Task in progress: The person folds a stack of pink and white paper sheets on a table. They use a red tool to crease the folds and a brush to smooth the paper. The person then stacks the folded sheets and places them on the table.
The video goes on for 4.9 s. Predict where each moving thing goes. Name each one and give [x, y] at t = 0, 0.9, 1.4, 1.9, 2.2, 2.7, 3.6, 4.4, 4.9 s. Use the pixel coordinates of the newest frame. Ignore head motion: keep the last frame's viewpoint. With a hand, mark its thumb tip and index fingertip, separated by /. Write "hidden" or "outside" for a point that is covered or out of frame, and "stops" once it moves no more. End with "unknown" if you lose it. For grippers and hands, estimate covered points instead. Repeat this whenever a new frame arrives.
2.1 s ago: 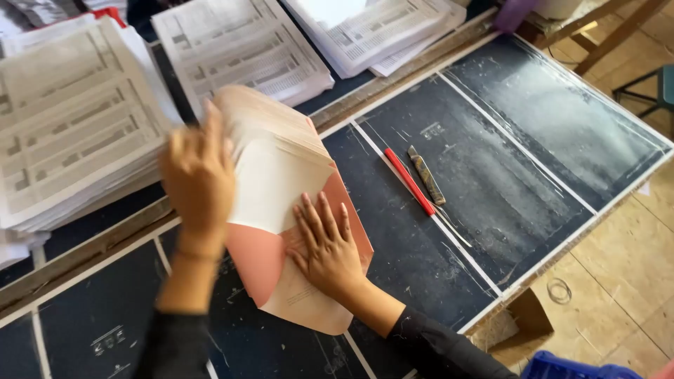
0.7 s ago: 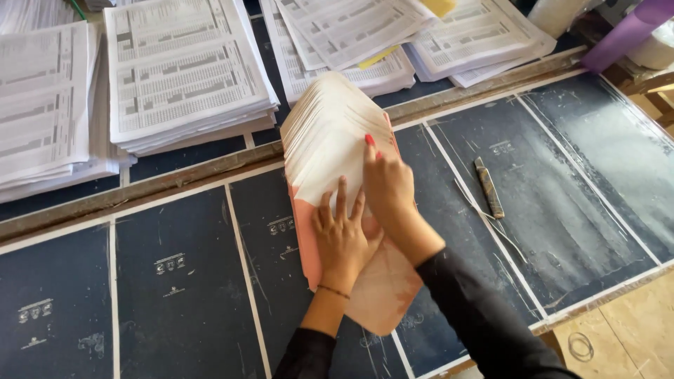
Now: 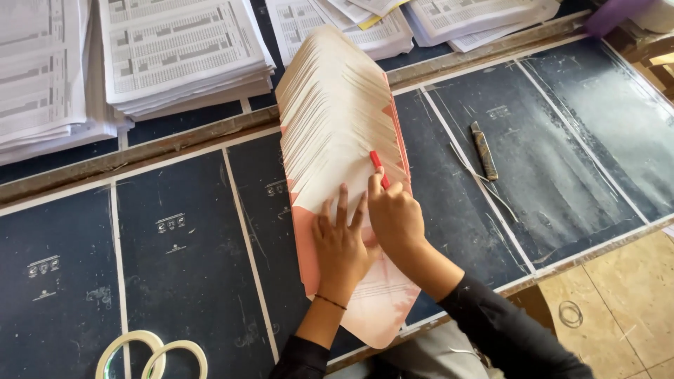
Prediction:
stack of pink and white envelope sheets: [345, 184] [349, 198] [353, 202] [352, 188] [354, 193] [358, 200] [360, 196] [367, 209] [364, 218]
red creasing tool: [382, 177] [373, 127] [381, 207] [385, 213] [364, 167] [330, 173] [323, 193] [342, 198] [381, 138]
left hand: [377, 232]/[366, 193] [394, 249]/[368, 213] [392, 252]/[371, 215] [386, 251]/[369, 217] [397, 252]/[370, 213] [396, 264]/[376, 232] [398, 279]/[382, 260] [411, 300]/[390, 277] [422, 302]/[395, 258]
right hand: [385, 195]/[380, 173] [381, 142]/[369, 116] [387, 221]/[386, 205] [393, 225]/[392, 208] [380, 176]/[373, 156] [353, 188]/[330, 158] [351, 207]/[320, 183] [355, 215]/[350, 203] [394, 144]/[381, 127]

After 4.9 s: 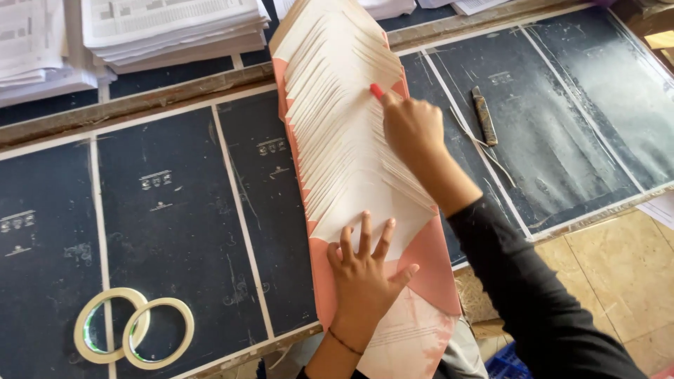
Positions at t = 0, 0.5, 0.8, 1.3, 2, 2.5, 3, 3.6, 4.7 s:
stack of pink and white envelope sheets: [360, 179] [361, 187] [363, 183] [364, 197] [366, 203] [361, 207] stops
red creasing tool: [380, 96] [392, 130] [401, 189] [415, 224] [488, 179] [494, 202] stops
left hand: [417, 265]/[391, 220] [419, 280]/[392, 235] [421, 285]/[393, 240] [414, 295]/[395, 247] [428, 306]/[398, 253] [423, 307]/[396, 255] [424, 307]/[396, 255] [424, 313]/[397, 260] [424, 315]/[396, 264]
right hand: [394, 104]/[380, 86] [408, 150]/[389, 118] [420, 219]/[400, 177] [428, 258]/[419, 217] [481, 203]/[477, 186] [422, 231]/[421, 220] [415, 234]/[423, 223] [416, 238]/[411, 218] [423, 219]/[424, 212]

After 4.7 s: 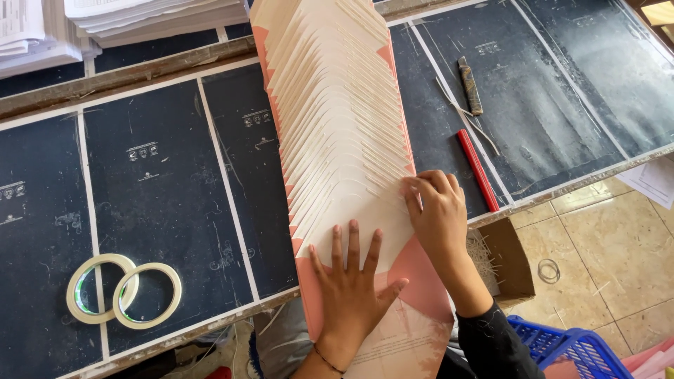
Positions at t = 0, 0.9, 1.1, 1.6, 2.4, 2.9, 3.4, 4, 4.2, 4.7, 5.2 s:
stack of pink and white envelope sheets: [345, 179] [345, 178] [345, 178] [346, 178] [345, 174] [346, 171] [347, 164] [347, 167] [348, 168] [348, 160] [351, 165]
red creasing tool: [478, 171] [478, 171] [478, 171] [478, 171] [478, 171] [478, 171] [478, 171] [478, 171] [478, 171] [469, 151] [460, 132]
left hand: [408, 281]/[379, 230] [410, 284]/[380, 233] [409, 284]/[379, 234] [410, 286]/[381, 236] [409, 286]/[380, 236] [410, 286]/[380, 235] [411, 283]/[382, 233] [414, 280]/[383, 230] [410, 285]/[383, 231] [387, 234]/[360, 190] [380, 239]/[360, 152]
right hand: [408, 187]/[409, 181] [398, 193]/[396, 179] [400, 184]/[398, 178] [402, 187]/[392, 177] [396, 181]/[403, 172] [396, 179]/[393, 165] [395, 165]/[398, 157] [398, 151]/[403, 158] [398, 153]/[403, 158] [438, 125]/[452, 115] [461, 150]/[470, 149]

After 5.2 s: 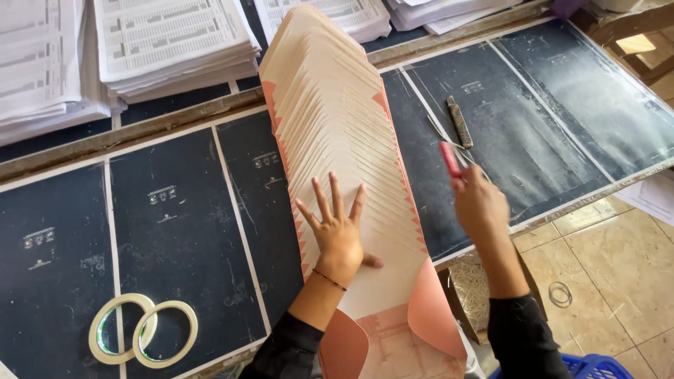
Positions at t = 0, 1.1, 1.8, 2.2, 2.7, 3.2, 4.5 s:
stack of pink and white envelope sheets: [353, 200] [349, 193] [351, 187] [351, 181] [354, 176] [351, 207] [354, 203]
red creasing tool: [452, 165] [379, 197] [385, 196] [389, 194] [402, 187] [357, 160] [440, 149]
left hand: [384, 270]/[360, 188] [387, 280]/[362, 199] [392, 279]/[363, 193] [396, 276]/[367, 192] [352, 249]/[362, 199] [378, 277]/[370, 246] [391, 289]/[367, 201]
right hand: [455, 182]/[464, 180] [391, 209]/[385, 198] [395, 211]/[397, 200] [399, 211]/[402, 198] [415, 192]/[413, 173] [375, 168]/[353, 154] [364, 103]/[362, 92]

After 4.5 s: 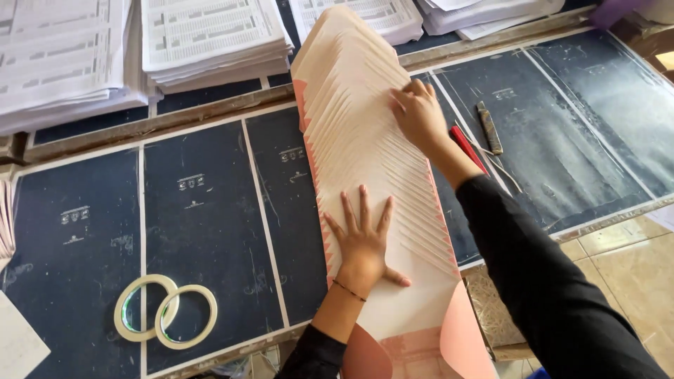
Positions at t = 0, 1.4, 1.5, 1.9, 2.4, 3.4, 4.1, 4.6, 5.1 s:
stack of pink and white envelope sheets: [377, 200] [369, 172] [369, 173] [369, 173] [369, 172] [373, 190] [371, 194] [377, 198] [378, 202]
red creasing tool: [469, 151] [456, 144] [443, 121] [388, 71] [374, 148] [387, 89] [316, 89] [343, 157] [356, 150]
thin white paper strip: [507, 175] [455, 172] [439, 166] [454, 174] [475, 184] stops
left hand: [410, 288]/[390, 200] [394, 247]/[378, 163] [394, 248]/[379, 164] [393, 248]/[379, 164] [385, 245]/[379, 170] [407, 263]/[380, 178] [401, 268]/[380, 185] [407, 275]/[387, 200] [410, 279]/[391, 197]
right hand: [392, 103]/[391, 93] [464, 168]/[479, 167] [458, 147]/[463, 141] [395, 88]/[399, 86] [388, 186]/[381, 163] [399, 112]/[392, 89] [333, 102]/[315, 87] [370, 176]/[354, 162] [380, 168]/[367, 153]

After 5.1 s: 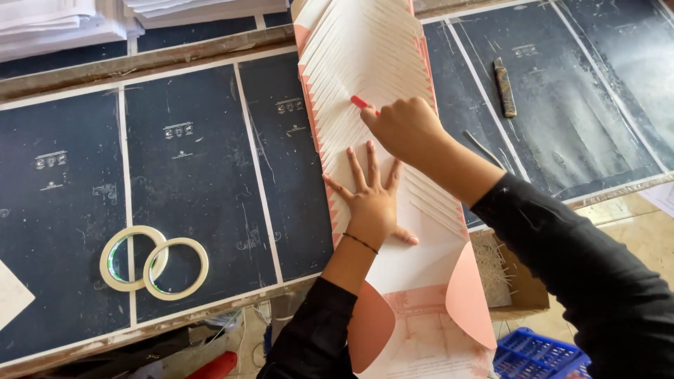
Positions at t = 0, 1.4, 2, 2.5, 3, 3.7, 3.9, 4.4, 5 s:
stack of pink and white envelope sheets: [384, 163] [380, 166] [380, 163] [377, 170] [384, 162] [381, 138] [380, 138] [379, 135] [381, 144]
red creasing tool: [364, 105] [546, 93] stops
worn dark utility knife: [504, 88] [479, 75] [450, 238] [435, 184] hidden hidden hidden hidden hidden
bunch of white tape backing strips: hidden hidden hidden [429, 186] [420, 101] [398, 110] [395, 104] [388, 79] outside
left hand: [412, 244]/[398, 159] [414, 248]/[397, 196] [445, 251]/[400, 188] [440, 259]/[400, 194] [392, 226]/[399, 198] [399, 227]/[401, 132] [402, 229]/[403, 133] [401, 227]/[402, 135] [404, 228]/[402, 129]
right hand: [387, 127]/[374, 109] [480, 87]/[488, 66] [449, 261]/[451, 232] [435, 195]/[441, 176] [431, 97]/[427, 84] [413, 120]/[415, 102] [413, 107]/[416, 92] [403, 82]/[408, 64] outside

